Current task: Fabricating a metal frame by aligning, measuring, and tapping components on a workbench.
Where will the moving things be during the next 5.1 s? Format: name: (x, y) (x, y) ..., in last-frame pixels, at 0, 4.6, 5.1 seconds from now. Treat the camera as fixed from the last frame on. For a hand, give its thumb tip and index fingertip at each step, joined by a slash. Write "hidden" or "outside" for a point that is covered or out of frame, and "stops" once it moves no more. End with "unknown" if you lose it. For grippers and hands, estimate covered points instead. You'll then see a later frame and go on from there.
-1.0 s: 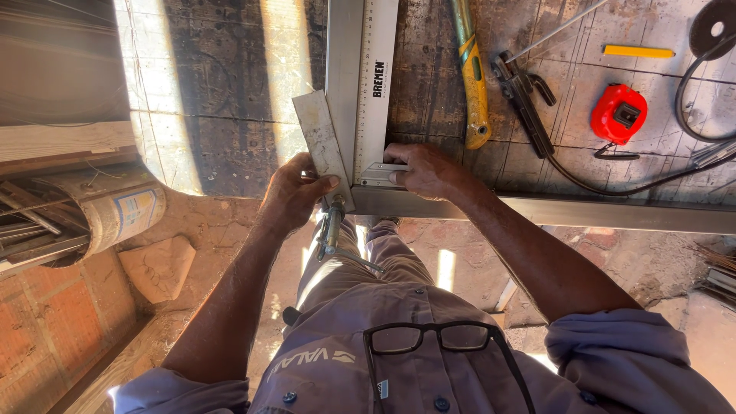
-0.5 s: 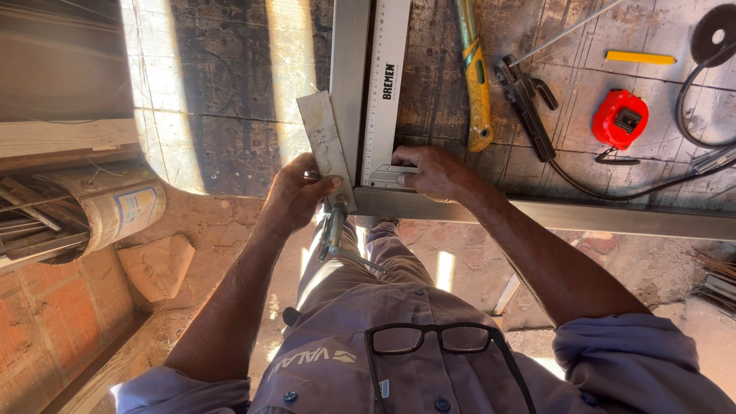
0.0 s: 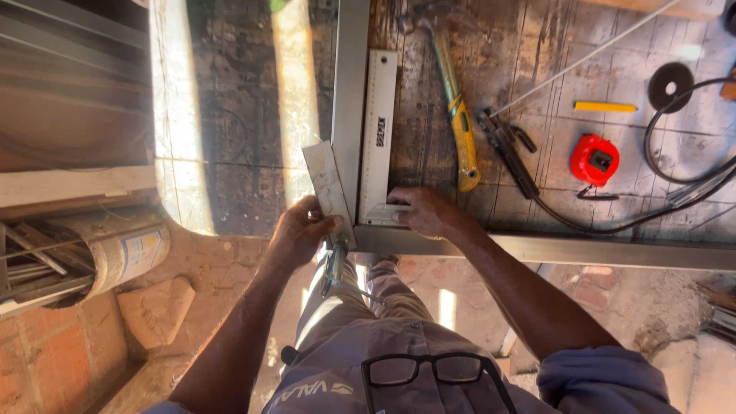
right hand: (393, 216)/(384, 205) outside outside

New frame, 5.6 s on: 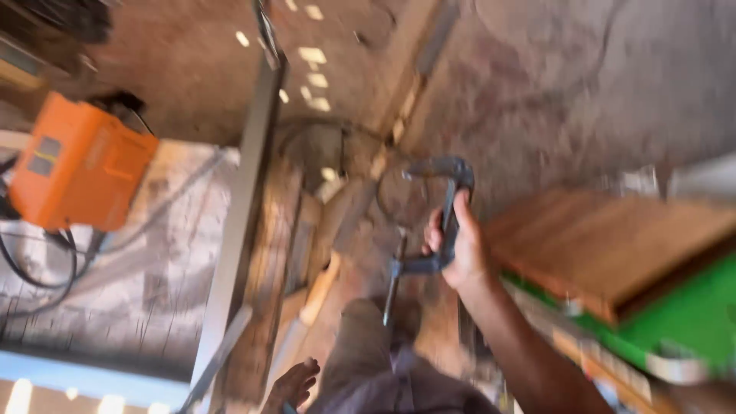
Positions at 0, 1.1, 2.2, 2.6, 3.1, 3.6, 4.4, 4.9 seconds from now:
dark steel C-clamp: (443, 224) outside outside outside outside outside outside outside
left hand: (317, 350)/(321, 353) outside outside outside outside outside outside outside
right hand: (465, 192)/(435, 223) outside outside outside outside outside outside outside

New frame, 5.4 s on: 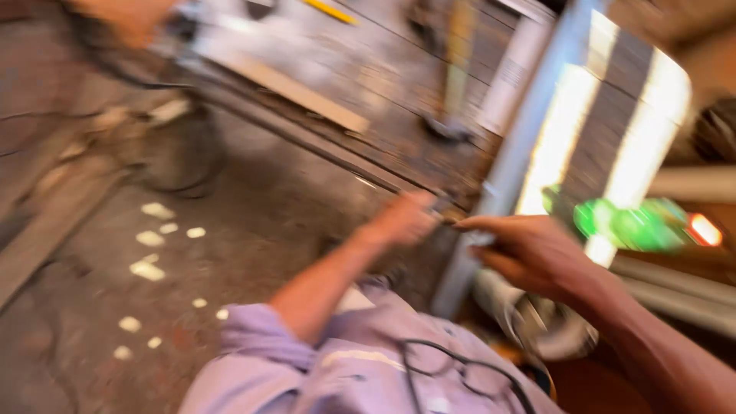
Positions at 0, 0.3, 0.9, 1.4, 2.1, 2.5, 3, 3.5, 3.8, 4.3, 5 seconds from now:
dark steel C-clamp: (444, 212) (452, 200) (454, 209) (456, 195) (475, 207) (473, 199) (474, 199) (469, 211) (475, 198) stops
left hand: (441, 216)/(432, 216) (441, 221)/(430, 222) (440, 228)/(433, 225) (443, 216)/(435, 215) (457, 222)/(452, 219) (461, 219)/(454, 217) (461, 220)/(455, 218) (466, 220)/(462, 218) (461, 218)/(455, 216) (459, 211)/(446, 213) (457, 214)/(448, 213)
right hand: (482, 250)/(481, 239) (524, 223)/(509, 187) (511, 211)/(487, 176) (517, 232)/(517, 203) (523, 253)/(486, 230) (529, 254)/(512, 243) (531, 207)/(516, 182) (500, 240)/(470, 201) (528, 228)/(519, 209) (496, 184)/(495, 161) (522, 179)/(526, 187)

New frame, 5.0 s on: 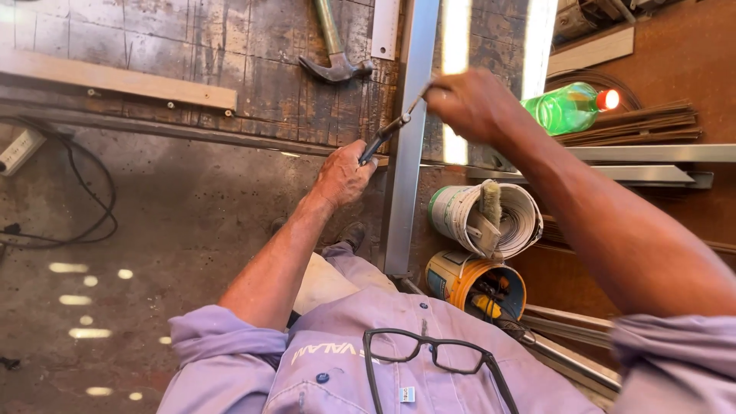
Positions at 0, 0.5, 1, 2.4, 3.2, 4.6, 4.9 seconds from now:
dark steel C-clamp: (382, 137) (381, 137) (385, 142) (389, 152) (388, 140) (374, 160) (387, 145)
right hand: (422, 105)/(430, 112) (427, 186)/(435, 185) (443, 128)/(452, 110) (373, 117)/(382, 131) (452, 148)/(436, 124) (362, 141)/(382, 116) (453, 146)/(447, 130)

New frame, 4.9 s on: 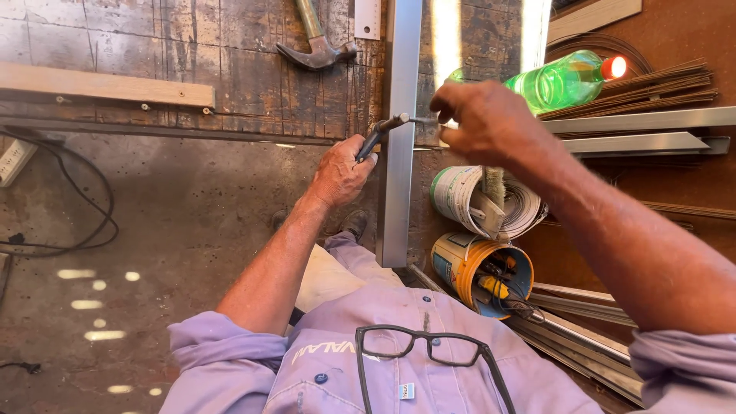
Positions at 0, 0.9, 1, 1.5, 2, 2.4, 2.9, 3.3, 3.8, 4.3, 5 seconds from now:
dark steel C-clamp: (377, 135) (382, 135) (374, 148) (387, 135) (385, 130) (391, 139) (392, 128) (399, 127) (393, 131) (398, 126) (401, 127)
left hand: (373, 160)/(365, 161) (376, 155)/(363, 164) (376, 156)/(366, 161) (377, 156)/(366, 164) (376, 156)/(366, 161) (385, 159)/(372, 165) (384, 147)/(371, 152) stops
right hand: (446, 133)/(439, 115) (384, 83)/(373, 80) (376, 118)/(366, 112) (451, 146)/(432, 94) (438, 59)/(437, 51) (391, 106)/(402, 69) (452, 136)/(487, 131) (422, 176)/(425, 159) (407, 71)/(411, 46) (463, 127)/(490, 144) (442, 130)/(425, 65)

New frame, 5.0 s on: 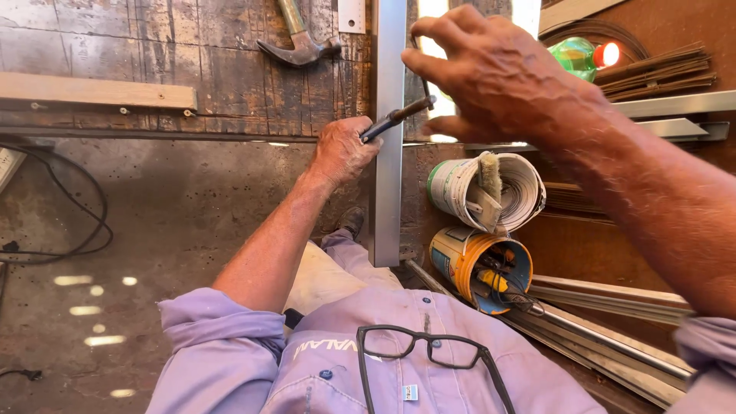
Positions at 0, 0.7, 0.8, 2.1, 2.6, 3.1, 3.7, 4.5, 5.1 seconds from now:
dark steel C-clamp: (390, 121) (385, 122) (385, 121) (386, 120) (377, 130) (379, 129) (374, 131) (380, 125) (373, 125)
left hand: (377, 141)/(365, 146) (378, 143)/(370, 143) (378, 143)/(371, 143) (380, 143)/(368, 144) (382, 160)/(361, 140) (384, 160)/(363, 140) (388, 160)/(365, 139) (379, 168)/(356, 129) outside
right hand: (431, 123)/(411, 55) (413, 154)/(407, 93) (424, 168)/(410, 95) (431, 103)/(417, 56) (420, 117)/(456, 83) (413, 116)/(411, 98) (396, 141)/(425, 113) (404, 64)/(419, 63) unknown

